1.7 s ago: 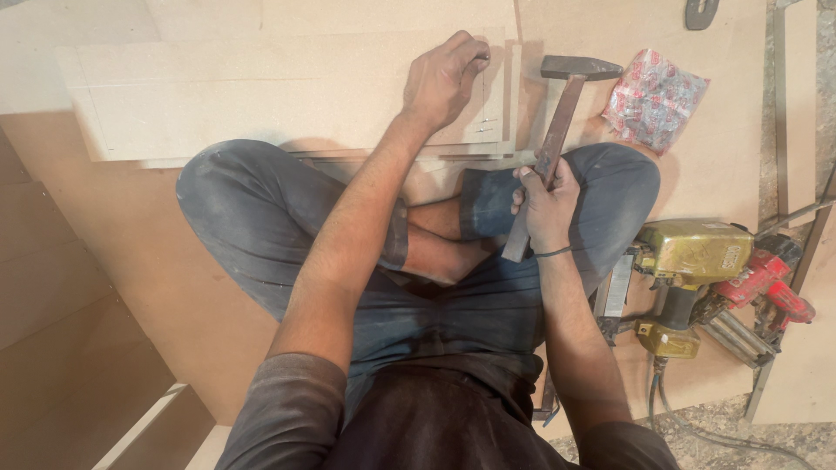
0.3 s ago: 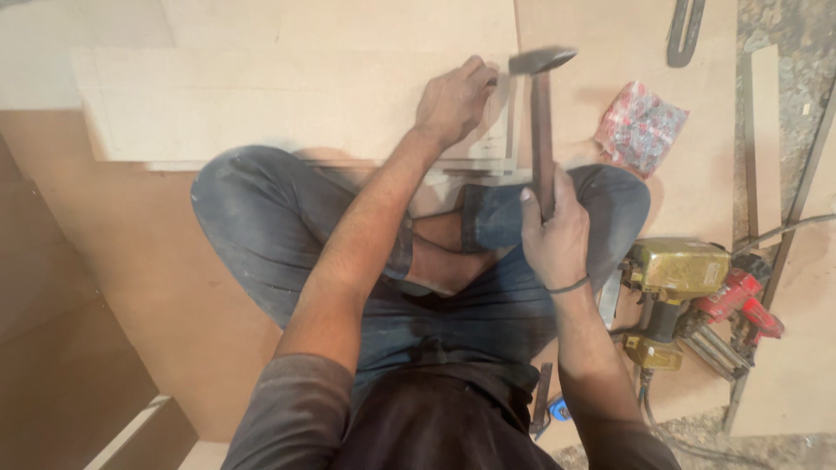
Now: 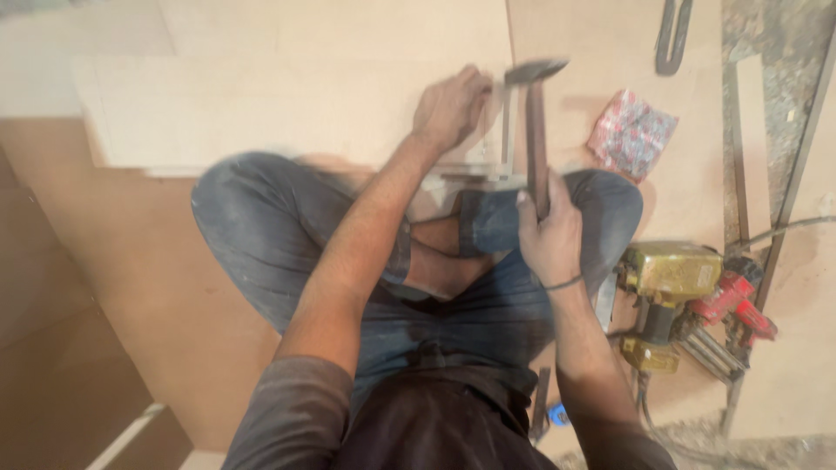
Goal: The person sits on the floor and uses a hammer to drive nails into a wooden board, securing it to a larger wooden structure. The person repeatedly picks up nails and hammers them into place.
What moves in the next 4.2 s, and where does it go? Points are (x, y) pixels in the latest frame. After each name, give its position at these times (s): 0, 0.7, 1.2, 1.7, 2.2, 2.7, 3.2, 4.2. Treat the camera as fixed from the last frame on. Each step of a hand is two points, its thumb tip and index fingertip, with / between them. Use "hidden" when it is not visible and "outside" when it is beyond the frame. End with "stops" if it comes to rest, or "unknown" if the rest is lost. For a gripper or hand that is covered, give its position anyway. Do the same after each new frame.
wooden-handled hammer: (537, 131) (538, 127) (558, 117) (545, 118) (515, 135) (517, 146) (526, 179) (525, 184)
long pale wooden board: (290, 111) (290, 111) (290, 111) (290, 111) (290, 111) (290, 111) (306, 125) outside
small steel nail: (491, 89) (70, 84) stops
left hand: (485, 97)/(488, 89) (460, 98)/(463, 71) (463, 100)/(465, 79) (462, 99)/(466, 81) (460, 97)/(464, 80) (461, 96)/(464, 83) (398, 112)/(369, 80) outside
right hand: (521, 193)/(538, 164) (522, 197)/(541, 166) (530, 191)/(549, 161) (529, 190)/(546, 159) (523, 185)/(538, 153) (514, 195)/(525, 173) (511, 190)/(505, 193) (511, 196)/(508, 195)

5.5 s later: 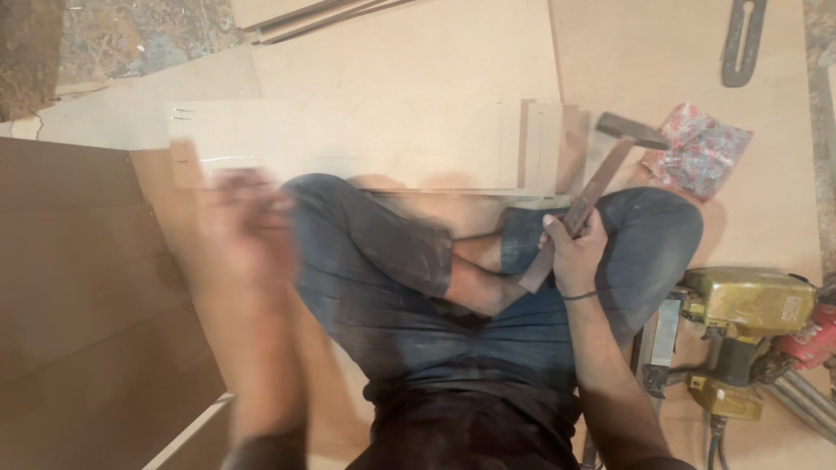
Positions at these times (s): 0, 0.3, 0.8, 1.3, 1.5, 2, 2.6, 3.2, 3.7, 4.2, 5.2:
wooden-handled hammer: (593, 191) (627, 194) (608, 186) (597, 184) (598, 186) (592, 183) (592, 185) (592, 185) (593, 186) (591, 163) (553, 125)
left hand: (257, 190)/(252, 177) (511, 219)/(517, 191) (536, 220)/(539, 212) (495, 104)/(495, 100) (496, 93)/(495, 90) (498, 96)/(499, 95) (500, 93)/(501, 94) (499, 92)/(502, 93) (499, 93)/(501, 93) (498, 96)/(498, 94) (496, 100)/(499, 95)
right hand: (549, 216)/(566, 202) (536, 234)/(572, 218) (537, 228)/(562, 214) (540, 218)/(562, 208) (542, 219)/(563, 209) (540, 217)/(559, 206) (542, 217)/(560, 206) (542, 216)/(560, 204) (542, 217)/(560, 206) (548, 213)/(564, 195) (542, 191)/(556, 167)

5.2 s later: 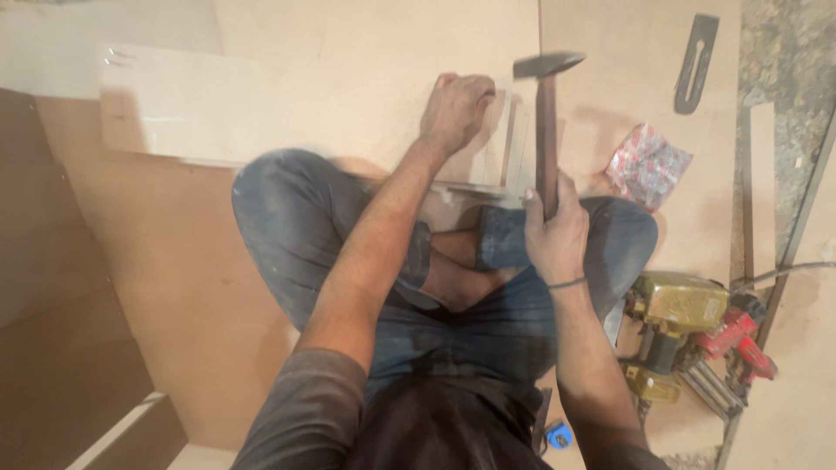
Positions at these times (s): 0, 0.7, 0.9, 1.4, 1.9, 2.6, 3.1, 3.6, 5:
wooden-handled hammer: (546, 131) (547, 123) (524, 144) (540, 131) (553, 108) (538, 130) (556, 128) (560, 188) (667, 184)
left hand: (488, 99)/(491, 94) (486, 100)/(488, 95) (485, 101)/(489, 97) (471, 106)/(466, 87) (462, 95)/(463, 89) (462, 94)/(463, 91) (463, 96)/(462, 93) (462, 99)/(462, 94) (618, 167)/(633, 157)
right hand: (529, 192)/(544, 171) (533, 192)/(551, 166) (523, 195)/(538, 170) (532, 187)/(553, 158) (555, 173)/(572, 140) (540, 181)/(552, 157) (548, 187)/(564, 159) (548, 219)/(544, 213) (648, 203)/(647, 191)

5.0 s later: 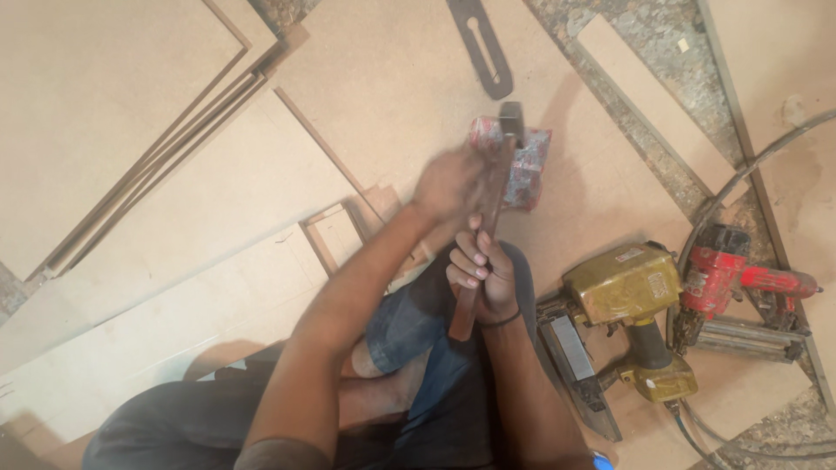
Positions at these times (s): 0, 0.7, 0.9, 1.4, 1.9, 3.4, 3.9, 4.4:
wooden-handled hammer: (492, 202) (492, 185) (493, 183) (491, 181) (491, 186) (492, 189) (484, 189) (468, 197)
slotted metal plane blade: (478, 39) (478, 39) (478, 39) (484, 35) (463, 51) stops
left hand: (474, 176)/(482, 157) (471, 72)/(483, 66) (471, 71)/(483, 65) (472, 72)/(482, 67) (474, 76)/(472, 66) (495, 70)/(494, 59) (362, 214)/(371, 211) (255, 350)/(275, 320)
right hand: (484, 234)/(476, 223) (480, 223)/(470, 211) (481, 222)/(471, 211) (480, 221)/(470, 208) (481, 222)/(472, 209) (481, 226)/(472, 213) (480, 218)/(470, 214) (466, 212)/(461, 216)

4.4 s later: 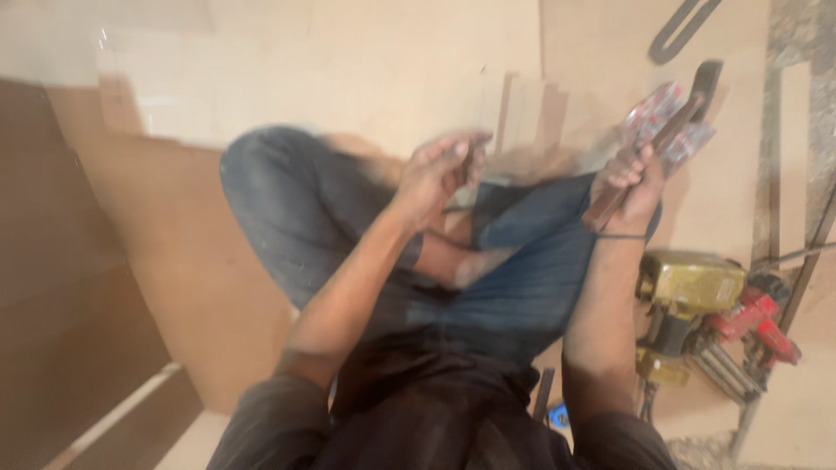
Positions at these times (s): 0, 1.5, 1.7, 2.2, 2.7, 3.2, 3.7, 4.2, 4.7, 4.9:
wooden-handled hammer: (666, 137) (650, 131) (649, 131) (647, 130) (648, 132) (648, 132) (647, 132) (577, 133) (533, 127) (530, 121)
left hand: (465, 147)/(486, 135) (487, 75)/(489, 74) (488, 76)/(488, 73) (486, 79)/(486, 74) (479, 81)/(483, 77) (483, 79)/(476, 86) (483, 79)/(480, 82) (489, 79)/(489, 72) stops
right hand: (652, 149)/(646, 150) (640, 145)/(634, 152) (641, 146)/(635, 153) (642, 146)/(635, 155) (643, 145)/(635, 155) (644, 145)/(635, 155) (639, 145)/(632, 153) (549, 180)/(560, 170) (524, 178)/(536, 156) (523, 175)/(538, 153)

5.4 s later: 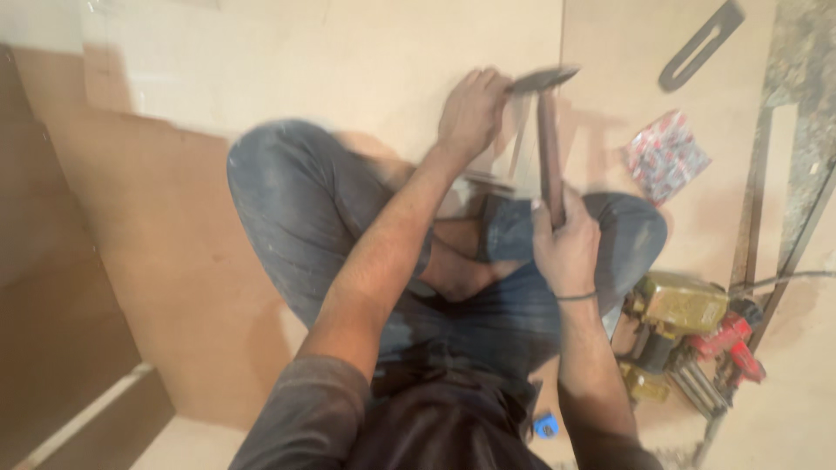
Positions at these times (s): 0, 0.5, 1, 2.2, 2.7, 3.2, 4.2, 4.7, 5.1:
wooden-handled hammer: (550, 150) (561, 163) (552, 141) (546, 154) (548, 164) (564, 181) (549, 187) (564, 186) (562, 185)
left hand: (503, 96)/(508, 89) (492, 104)/(495, 90) (483, 104)/(490, 93) (483, 104)/(490, 95) (475, 116)/(488, 104) (530, 199)/(526, 182) (504, 228)/(505, 223) (492, 151)/(498, 149) (492, 150)/(499, 148)
right hand: (535, 199)/(553, 177) (543, 211)/(554, 192) (546, 190)/(564, 168) (540, 195)/(559, 174) (536, 210)/(544, 199) (521, 219)/(532, 207) (504, 228)/(522, 213) (512, 223)/(532, 212) (513, 220)/(531, 211)

